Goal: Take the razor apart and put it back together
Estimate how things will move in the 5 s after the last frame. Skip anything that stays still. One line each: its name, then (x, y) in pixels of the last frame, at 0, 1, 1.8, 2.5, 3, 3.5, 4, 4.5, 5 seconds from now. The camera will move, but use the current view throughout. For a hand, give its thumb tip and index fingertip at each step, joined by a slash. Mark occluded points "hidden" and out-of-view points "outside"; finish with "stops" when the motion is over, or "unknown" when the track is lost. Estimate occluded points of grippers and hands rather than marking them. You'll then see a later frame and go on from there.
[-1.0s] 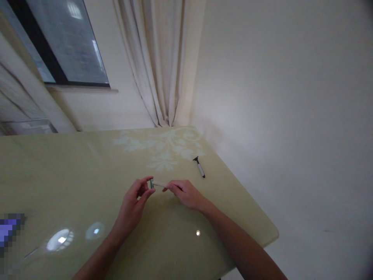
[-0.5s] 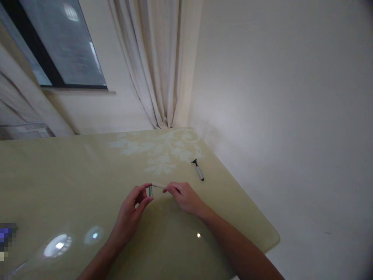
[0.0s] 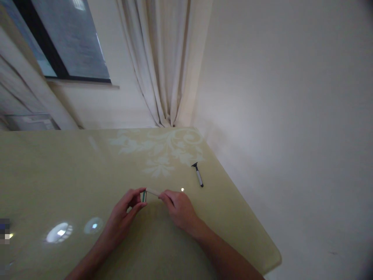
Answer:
green-striped razor cartridge: (143, 198) (151, 193) (146, 190) (146, 191) (146, 192) (147, 191) (146, 192) stops
left hand: (144, 200)/(146, 191) (151, 197)/(153, 186) (148, 194)/(149, 184) (147, 195)/(148, 185) stops
right hand: (160, 195)/(159, 204) (163, 195)/(163, 202) (163, 190)/(161, 193) (163, 194)/(161, 197) (163, 193)/(161, 197) (162, 195)/(159, 199) (164, 190)/(162, 195) stops

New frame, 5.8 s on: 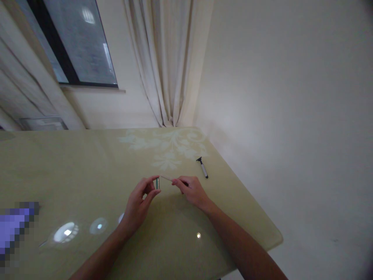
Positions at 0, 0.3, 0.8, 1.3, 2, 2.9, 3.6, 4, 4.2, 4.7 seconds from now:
white toothbrush with dark bristles: (171, 180) (169, 185) (172, 183) (167, 189) (169, 186) (174, 180) (170, 187) (172, 184) (170, 187) (169, 188)
right hand: (173, 180)/(172, 188) (171, 184)/(169, 191) (172, 183)/(171, 189) (170, 188)/(170, 196) (170, 184)/(171, 192) (174, 180)/(174, 187) (172, 185)/(171, 192) (173, 184)/(172, 190) (172, 186)/(170, 193) (172, 186)/(170, 194)

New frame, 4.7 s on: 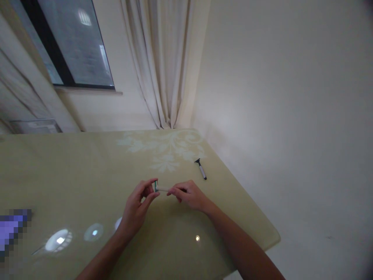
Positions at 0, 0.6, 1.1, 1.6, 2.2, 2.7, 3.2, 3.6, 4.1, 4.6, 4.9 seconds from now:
white toothbrush with dark bristles: (167, 191) (168, 189) (171, 184) (166, 193) (166, 192) (171, 185) (169, 186) (171, 184) (168, 188) (166, 191) (166, 193)

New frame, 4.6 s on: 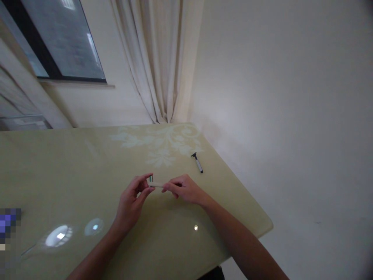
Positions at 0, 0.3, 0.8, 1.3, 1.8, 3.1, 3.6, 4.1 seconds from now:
green-striped razor cartridge: (151, 180) (150, 180) (150, 181) (151, 181) (152, 183) (185, 161) stops
white toothbrush with dark bristles: (162, 185) (162, 187) (165, 180) (162, 186) (170, 181) (218, 161) (215, 164) (213, 167)
left hand: (152, 185)/(151, 175) (152, 185)/(151, 175) (152, 185)/(152, 175) (153, 186)/(153, 175) (153, 186)/(153, 176) (187, 164)/(183, 159) (186, 165)/(182, 157) (173, 192)/(172, 198)
right hand: (165, 183)/(163, 191) (165, 184)/(163, 191) (166, 180)/(165, 188) (165, 182)/(163, 190) (164, 181)/(164, 187) (204, 160)/(201, 162) (205, 161)/(203, 163) (196, 159)/(194, 157)

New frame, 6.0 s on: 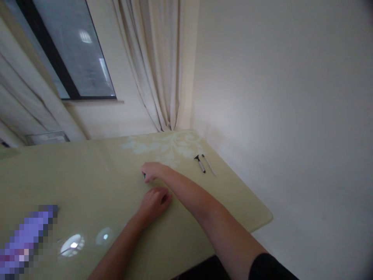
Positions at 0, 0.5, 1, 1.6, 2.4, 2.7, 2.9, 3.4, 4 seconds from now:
green-striped razor cartridge: (144, 176) (145, 177) (138, 176) (136, 179) stops
white toothbrush with dark bristles: (209, 165) (209, 165) (209, 165) (209, 165) (201, 160) (162, 169) (155, 171) (159, 169) (159, 169)
black and silver razor handle: (201, 165) (199, 161) (177, 166) (151, 177) (146, 179) stops
black razor cartridge: (196, 156) (196, 157) (170, 160) (148, 168) (141, 169) (144, 168) stops
left hand: (169, 194)/(165, 201) (147, 179)/(144, 172) (140, 178)/(140, 174) (137, 179)/(137, 175) (152, 185)/(148, 194) (150, 186)/(144, 195) (150, 186)/(144, 195) (149, 185)/(144, 196) (149, 184)/(148, 193)
right hand: (147, 181)/(145, 177) (200, 164)/(199, 162) (180, 172)/(178, 168) (150, 176)/(155, 174) (204, 166)/(201, 162) (169, 177)/(166, 171) (161, 176)/(160, 171) (163, 175)/(164, 172) (174, 184)/(176, 184)

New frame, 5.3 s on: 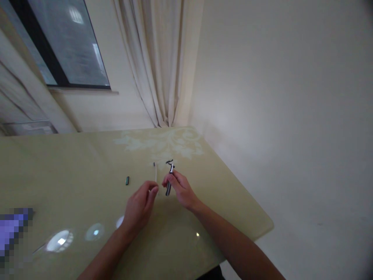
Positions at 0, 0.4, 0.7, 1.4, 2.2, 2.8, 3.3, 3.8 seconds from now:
black and silver razor handle: (170, 180) (167, 186) (166, 192) (167, 196) (165, 195) (165, 196) (189, 166) (196, 162)
black razor cartridge: (169, 161) (157, 179) (155, 187) (155, 191) (156, 193) (153, 190) (170, 174) (183, 162)
left hand: (158, 187)/(157, 190) (155, 187)/(158, 172) (159, 193)/(160, 178) (159, 200)/(162, 184) (158, 203)/(162, 187) (156, 198)/(160, 183) (174, 179)/(173, 169) (187, 169)/(185, 161)
right hand: (168, 175)/(165, 184) (164, 188)/(161, 192) (163, 186)/(160, 200) (163, 193)/(161, 204) (162, 195)/(165, 205) (162, 196)/(166, 204) (190, 156)/(184, 164) (198, 151)/(191, 158)

